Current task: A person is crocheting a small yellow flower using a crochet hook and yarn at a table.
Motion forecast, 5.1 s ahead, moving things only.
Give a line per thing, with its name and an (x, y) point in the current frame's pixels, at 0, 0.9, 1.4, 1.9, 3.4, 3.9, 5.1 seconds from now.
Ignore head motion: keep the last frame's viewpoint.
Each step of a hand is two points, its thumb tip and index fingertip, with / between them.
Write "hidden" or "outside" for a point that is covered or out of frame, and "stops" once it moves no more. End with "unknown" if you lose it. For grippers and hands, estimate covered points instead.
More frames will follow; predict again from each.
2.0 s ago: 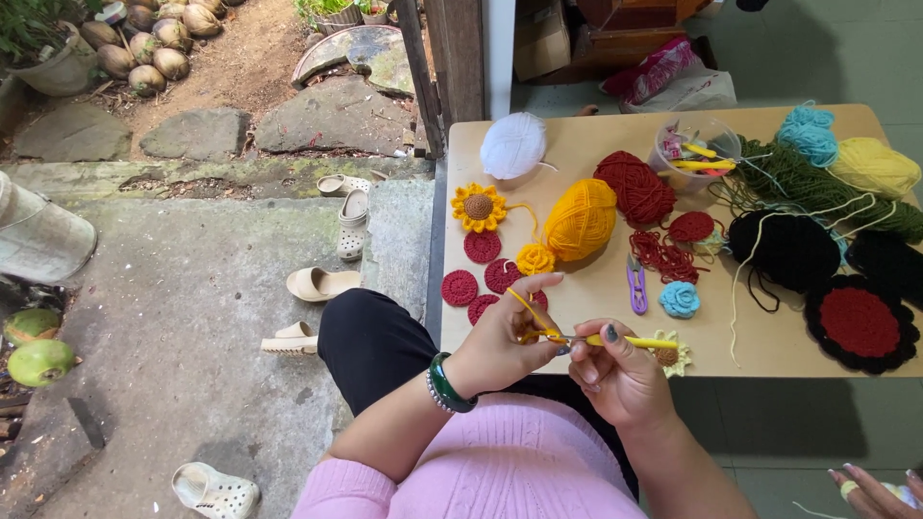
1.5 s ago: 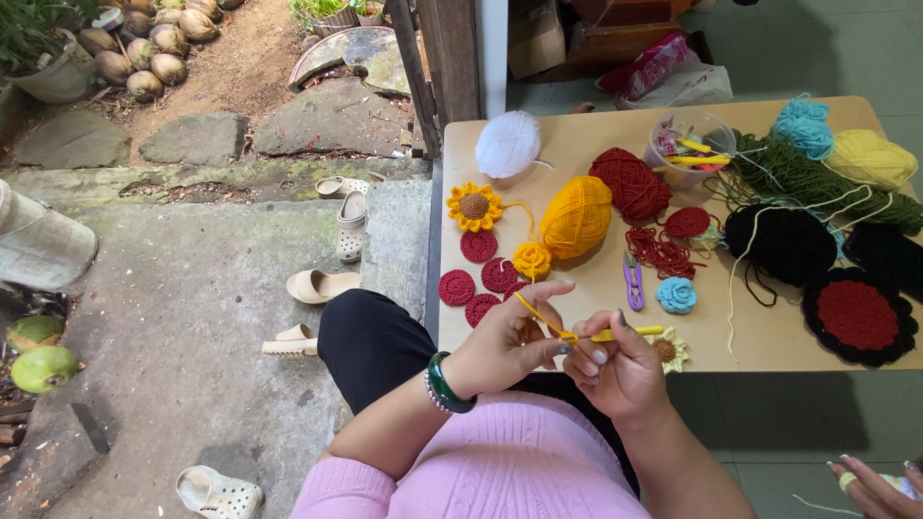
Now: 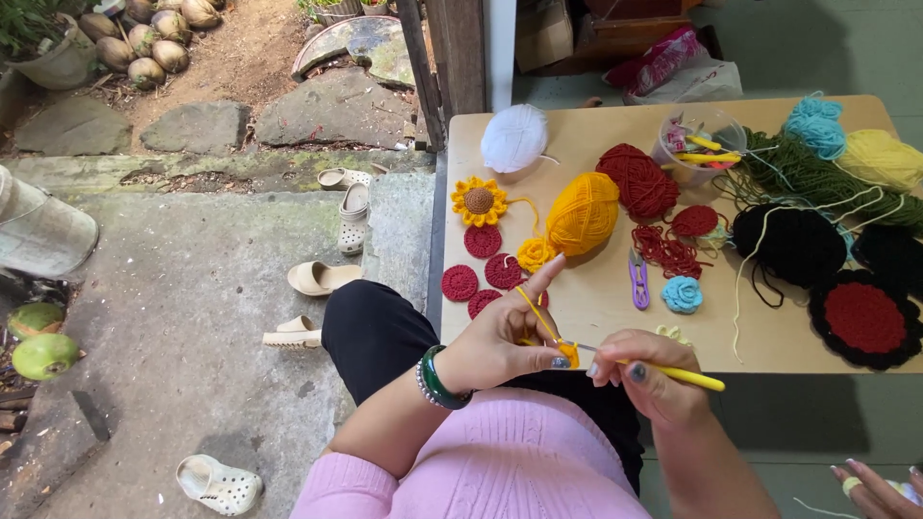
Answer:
yellow crochet hook: (652, 368) (667, 380) (621, 342) (623, 334) (607, 331) (621, 336) (614, 331)
small yellow crochet piece: (568, 355) (558, 393) (570, 330) (575, 330) (562, 312) (571, 311) (579, 321)
left hand: (563, 364)/(563, 262) (548, 388)/(565, 380) (563, 344)/(570, 275) (558, 337)/(570, 285) (562, 326)/(555, 255) (565, 316)/(561, 251) (567, 322)/(554, 307)
right hand: (633, 368)/(604, 353) (648, 393)/(622, 396) (619, 337)/(600, 322) (627, 329)/(608, 318) (608, 330)/(594, 317) (607, 328)/(594, 311) (600, 327)/(585, 311)

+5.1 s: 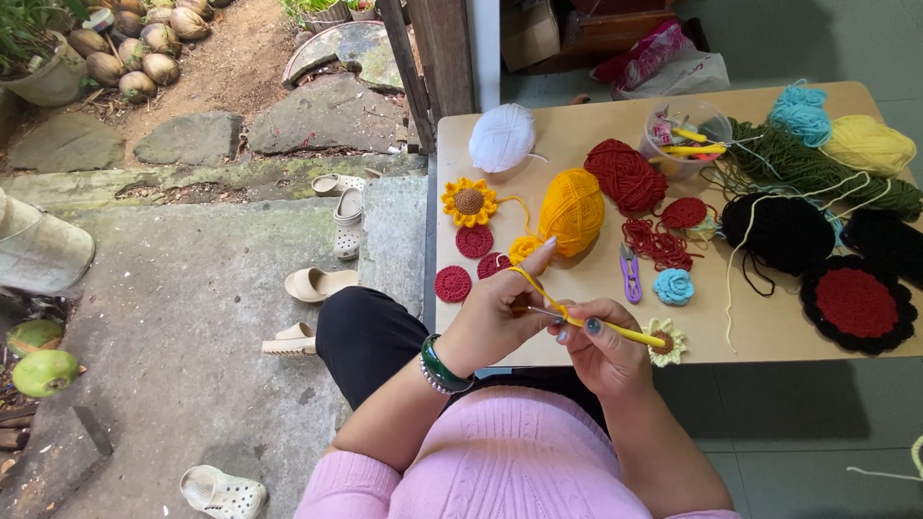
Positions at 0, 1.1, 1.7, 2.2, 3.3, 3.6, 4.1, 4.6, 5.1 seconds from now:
yellow crochet hook: (606, 326) (623, 334) (625, 334) (619, 338) (621, 339) (636, 345) (623, 373) (605, 379) (621, 386)
small yellow crochet piece: (570, 317) (574, 313) (570, 331) (573, 318) (580, 343) (577, 347) (582, 329) (588, 327) (587, 342)
left hand: (557, 319)/(544, 305) (560, 324)/(562, 317) (555, 335)/(566, 278) (558, 332)/(567, 300) (553, 323)/(570, 281) (553, 322)/(578, 316) (567, 318)/(559, 322) (572, 323)/(576, 322) (568, 330)/(590, 272)
right hand: (591, 322)/(576, 307) (601, 326)/(595, 309) (608, 326)/(602, 308) (597, 329)/(599, 307) (623, 342)/(609, 328) (608, 348)/(593, 334) (612, 350)/(596, 338) (590, 361)/(594, 343) (603, 374)/(600, 361)

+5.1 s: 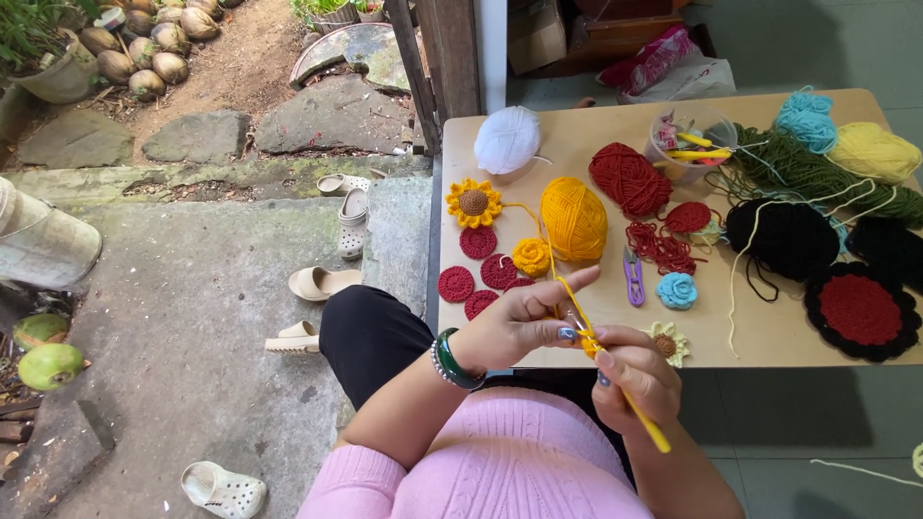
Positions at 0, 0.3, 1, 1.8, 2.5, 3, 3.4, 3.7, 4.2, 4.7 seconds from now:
yellow crochet hook: (623, 388) (611, 387) (651, 373) (628, 356) (632, 351) (629, 338) (614, 337) (626, 325) (638, 347) (620, 377)
small yellow crochet piece: (590, 343) (583, 338) (594, 337) (577, 319) (572, 317) (571, 307) (564, 335) (583, 323) (586, 319) (582, 333)
left hand: (571, 331)/(594, 274) (567, 322)/(595, 284) (565, 324)/(568, 324) (552, 308)/(564, 269) (554, 295)/(564, 264) (555, 289)/(560, 268) (564, 304)/(566, 273) (536, 313)/(567, 256) (562, 319)/(573, 270) (561, 305)/(576, 264)
right hand: (606, 375)/(603, 362) (590, 368)/(593, 357) (625, 351)/(615, 346) (599, 339)/(587, 327) (604, 345)/(591, 334) (601, 329)/(587, 314) (598, 336)/(580, 323) (620, 326)/(603, 310) (614, 336)/(608, 318) (601, 361)/(597, 347)

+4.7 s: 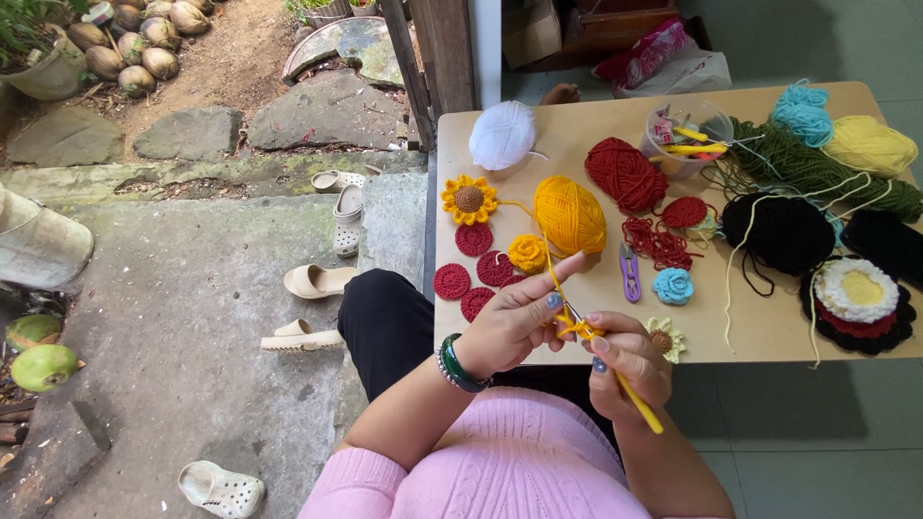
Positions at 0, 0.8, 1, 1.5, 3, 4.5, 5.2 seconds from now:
yellow crochet hook: (617, 373) (595, 370) (611, 360) (618, 351) (607, 342) (615, 313) (611, 314)
small yellow crochet piece: (580, 330) (581, 313) (578, 307) (573, 318) (578, 316) (571, 312) (566, 311)
left hand: (558, 302)/(573, 261) (568, 322)/(571, 253) (566, 317)/(567, 253) (562, 319)/(582, 278) (555, 322)/(510, 246) (552, 318)/(564, 257) (539, 309)/(561, 260)
right hand: (599, 358)/(594, 344) (579, 350)/(577, 333) (587, 338)/(578, 322) (587, 343)/(573, 325) (585, 334)/(594, 315) (621, 308)/(602, 298) (610, 312)/(599, 296)

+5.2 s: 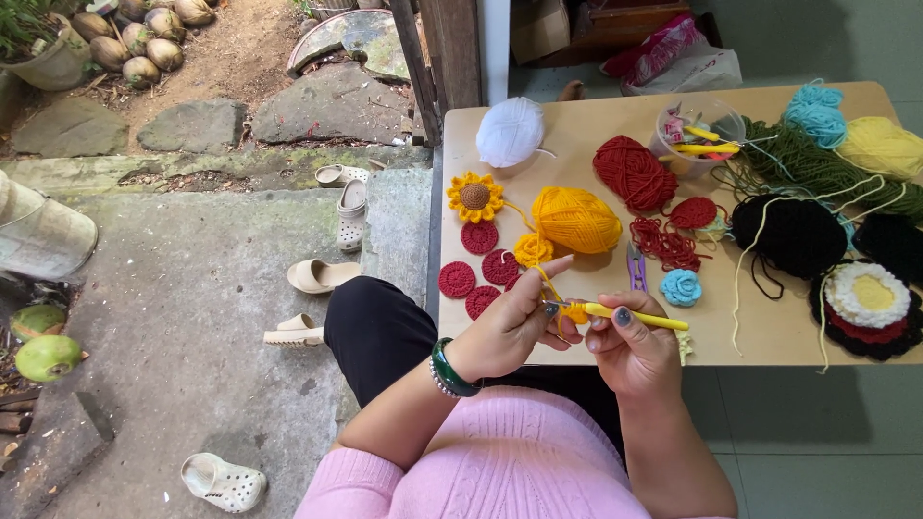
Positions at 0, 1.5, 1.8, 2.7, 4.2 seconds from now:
yellow crochet hook: (620, 314) (645, 308) (660, 308) (632, 314) (640, 315)
small yellow crochet piece: (575, 311) (596, 305) (601, 302) (591, 308) (599, 301)
left hand: (549, 309)/(571, 259) (565, 333)/(578, 264) (564, 334)/(585, 272) (567, 311)/(584, 249) (558, 305)/(556, 259)
right hand: (620, 312)/(608, 296) (638, 306)/(625, 293) (644, 305)/(632, 288) (629, 311)/(618, 291) (642, 312)/(639, 298)

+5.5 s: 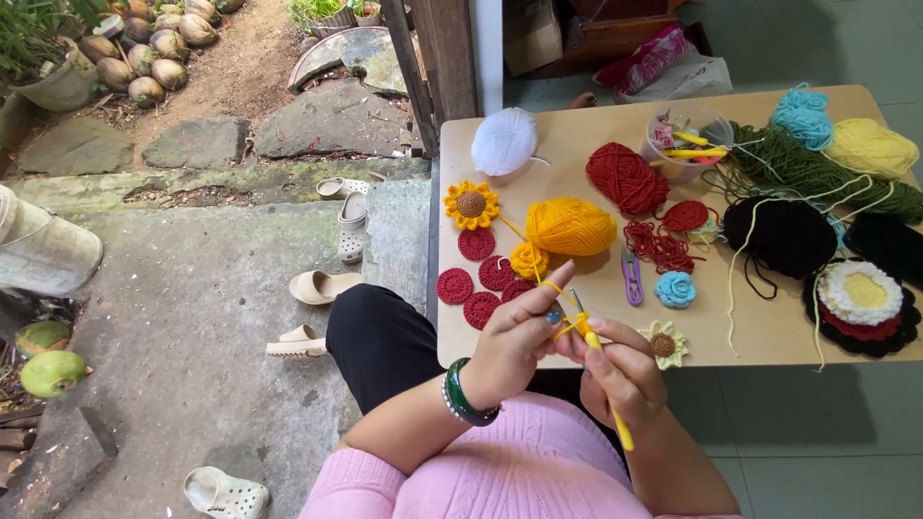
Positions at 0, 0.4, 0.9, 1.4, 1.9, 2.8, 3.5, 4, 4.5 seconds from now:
yellow crochet hook: (603, 373) (650, 361) (629, 323) (624, 318) (631, 316) (627, 316) (648, 369) (611, 366) (643, 326)
small yellow crochet piece: (581, 323) (582, 335) (588, 322) (576, 310) (586, 308) (595, 324) (595, 323) (589, 315) (598, 342)
left hand: (554, 323)/(572, 266) (547, 306)/(587, 288) (562, 311)/(583, 276) (557, 301)/(570, 260) (562, 309)/(572, 263) (564, 315)/(590, 293) (565, 318)/(591, 268) (557, 307)/(582, 259) (565, 321)/(597, 300)
right hand: (570, 345)/(593, 357) (628, 353)/(623, 348) (635, 320)/(618, 308) (620, 308)/(609, 295) (632, 308)/(621, 293) (645, 311)/(629, 304) (630, 368)/(631, 351) (595, 357)/(600, 345) (648, 322)/(634, 318)

